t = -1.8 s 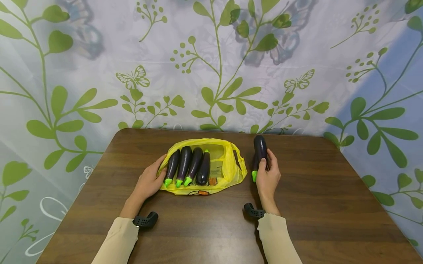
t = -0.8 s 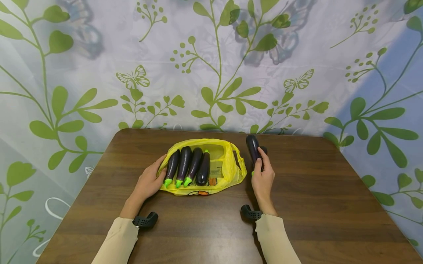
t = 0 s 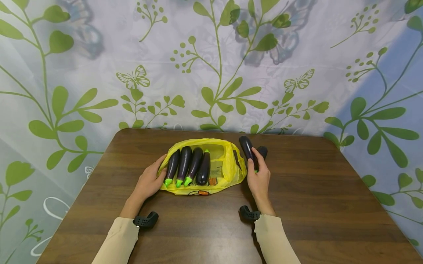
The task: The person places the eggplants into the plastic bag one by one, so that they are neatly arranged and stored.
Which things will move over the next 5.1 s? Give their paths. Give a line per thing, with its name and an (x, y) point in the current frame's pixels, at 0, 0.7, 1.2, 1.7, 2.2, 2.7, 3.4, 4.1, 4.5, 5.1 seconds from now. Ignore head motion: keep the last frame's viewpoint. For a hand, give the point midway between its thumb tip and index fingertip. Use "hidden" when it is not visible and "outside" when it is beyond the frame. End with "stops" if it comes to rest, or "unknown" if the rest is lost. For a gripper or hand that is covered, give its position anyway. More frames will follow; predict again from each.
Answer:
dark purple eggplant with green stem: (249, 153) (243, 154) (236, 155) (232, 157) (227, 159) (222, 161) (220, 161) (217, 163) stops
right hand: (254, 154) (249, 156) (242, 157) (238, 158) (233, 161) (230, 162) (226, 164) (223, 166) stops

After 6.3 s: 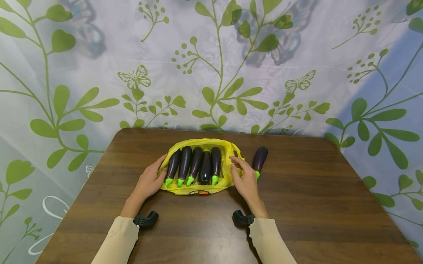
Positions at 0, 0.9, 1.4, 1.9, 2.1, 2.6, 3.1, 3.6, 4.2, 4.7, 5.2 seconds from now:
right hand: (234, 162) (245, 159) (251, 158) (256, 158) (257, 158) (258, 158) (262, 160) (265, 161) (265, 160) (266, 161) (262, 160)

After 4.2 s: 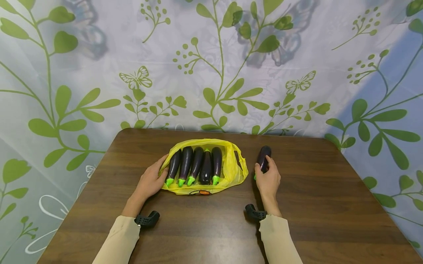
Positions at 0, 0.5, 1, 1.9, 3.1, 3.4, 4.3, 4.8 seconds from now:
dark purple eggplant with green stem: (263, 161) (262, 160) (257, 158) (246, 156) (232, 159) (231, 162) stops
right hand: (266, 160) (266, 161) (262, 160) (253, 159) (238, 163) (235, 164) stops

